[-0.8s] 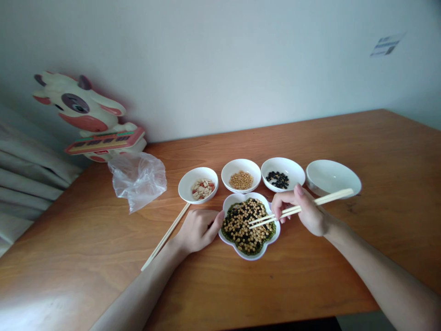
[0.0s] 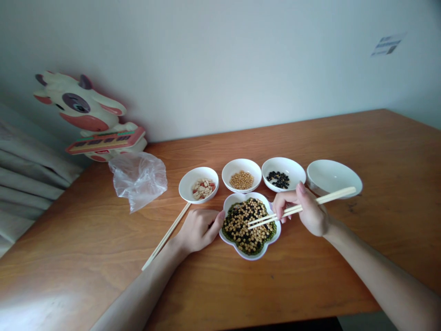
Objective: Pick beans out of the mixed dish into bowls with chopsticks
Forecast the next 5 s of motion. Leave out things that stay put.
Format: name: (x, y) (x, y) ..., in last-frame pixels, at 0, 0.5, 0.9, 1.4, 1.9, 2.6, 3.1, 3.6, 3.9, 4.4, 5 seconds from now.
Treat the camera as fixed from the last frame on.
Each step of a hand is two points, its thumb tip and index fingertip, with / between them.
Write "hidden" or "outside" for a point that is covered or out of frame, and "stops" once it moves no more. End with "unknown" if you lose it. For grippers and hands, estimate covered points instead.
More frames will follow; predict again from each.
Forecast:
pair of wooden chopsticks: (298, 208) (312, 188) (310, 199) (305, 207) (302, 208) (305, 205) (327, 182) (293, 193) (292, 194) (290, 189) (297, 196)
right hand: (299, 183)/(281, 221) (332, 163)/(292, 184) (328, 170)/(292, 203) (307, 182)/(291, 221) (298, 184)/(286, 222) (309, 179)/(289, 219) (374, 158)/(310, 176) (284, 182)/(285, 196) (283, 188)/(283, 197) (286, 182)/(281, 188) (292, 178)/(276, 193)

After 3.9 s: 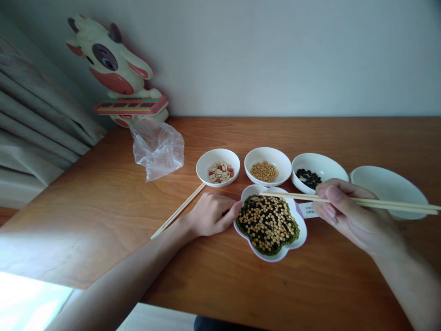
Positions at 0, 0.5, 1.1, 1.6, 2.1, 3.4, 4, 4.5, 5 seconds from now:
pair of wooden chopsticks: (338, 200) (338, 194) (348, 205) (336, 220) (327, 231) (318, 240) stops
right hand: (326, 191)/(323, 201) (334, 183)/(323, 190) (347, 180)/(315, 195) (329, 199)/(315, 224) (300, 213)/(293, 231) (311, 221)/(288, 238) (306, 220)/(281, 237) (308, 221)/(281, 237) (308, 222)/(284, 238)

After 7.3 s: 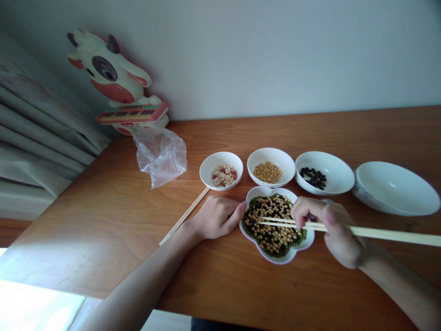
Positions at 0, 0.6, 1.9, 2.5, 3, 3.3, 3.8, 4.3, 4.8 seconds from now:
pair of wooden chopsticks: (336, 229) (351, 215) (336, 228) (338, 227) (335, 229) (337, 231) (351, 232) (356, 225) (332, 235)
right hand: (323, 211)/(302, 232) (389, 185)/(333, 218) (330, 213)/(299, 231) (330, 208)/(302, 232) (323, 213)/(298, 233) (324, 214)/(301, 233) (390, 220)/(324, 234) (373, 210)/(314, 222) (323, 220)/(294, 232)

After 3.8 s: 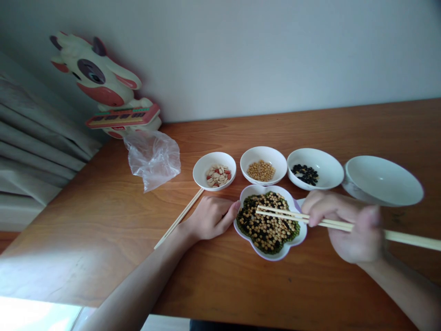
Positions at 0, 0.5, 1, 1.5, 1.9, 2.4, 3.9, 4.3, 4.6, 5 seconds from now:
pair of wooden chopsticks: (339, 225) (344, 219) (322, 229) (321, 230) (320, 230) (326, 228) (314, 233) (317, 233) (314, 232) (312, 233)
right hand: (373, 212)/(315, 229) (358, 203)/(305, 217) (313, 215)/(287, 229) (309, 216)/(287, 231) (306, 216)/(286, 231) (318, 211)/(290, 229) (302, 221)/(282, 231) (305, 219)/(284, 233) (303, 220)/(282, 232) (291, 217)/(281, 232)

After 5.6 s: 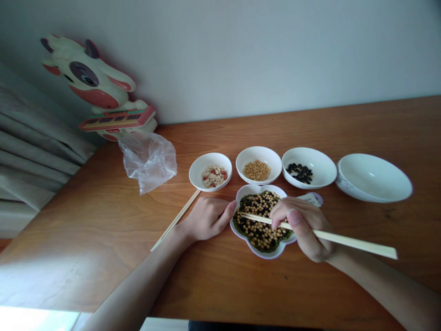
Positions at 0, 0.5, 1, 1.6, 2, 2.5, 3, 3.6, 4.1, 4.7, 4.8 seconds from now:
pair of wooden chopsticks: (309, 231) (308, 232) (308, 232) (306, 231) (306, 229) (306, 230) (308, 231) (341, 203) (325, 222) (315, 222) (316, 222)
right hand: (289, 216)/(278, 232) (295, 221)/(277, 232) (294, 221)/(277, 232) (287, 218)/(275, 228) (284, 214)/(275, 227) (289, 217)/(274, 226) (287, 213)/(276, 228) (359, 187)/(307, 194) (318, 207)/(288, 220) (303, 210)/(280, 221) (303, 210)/(281, 221)

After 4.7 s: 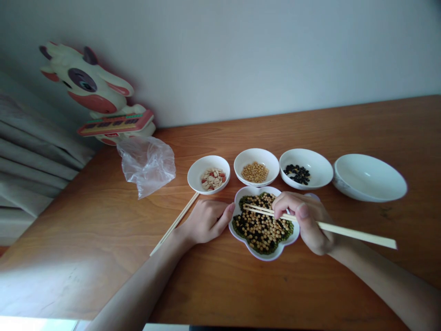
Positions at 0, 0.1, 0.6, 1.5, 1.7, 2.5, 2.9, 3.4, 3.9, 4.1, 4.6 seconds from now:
pair of wooden chopsticks: (312, 222) (312, 223) (305, 228) stops
right hand: (299, 211)/(278, 222) (300, 211)/(279, 222) (292, 217)/(273, 222) (286, 215)/(272, 222) (287, 216)/(272, 222) (286, 217)/(271, 222) (286, 216)/(272, 224) (288, 215)/(274, 224) (285, 217)/(271, 224) (286, 217)/(271, 223) (287, 211)/(273, 223)

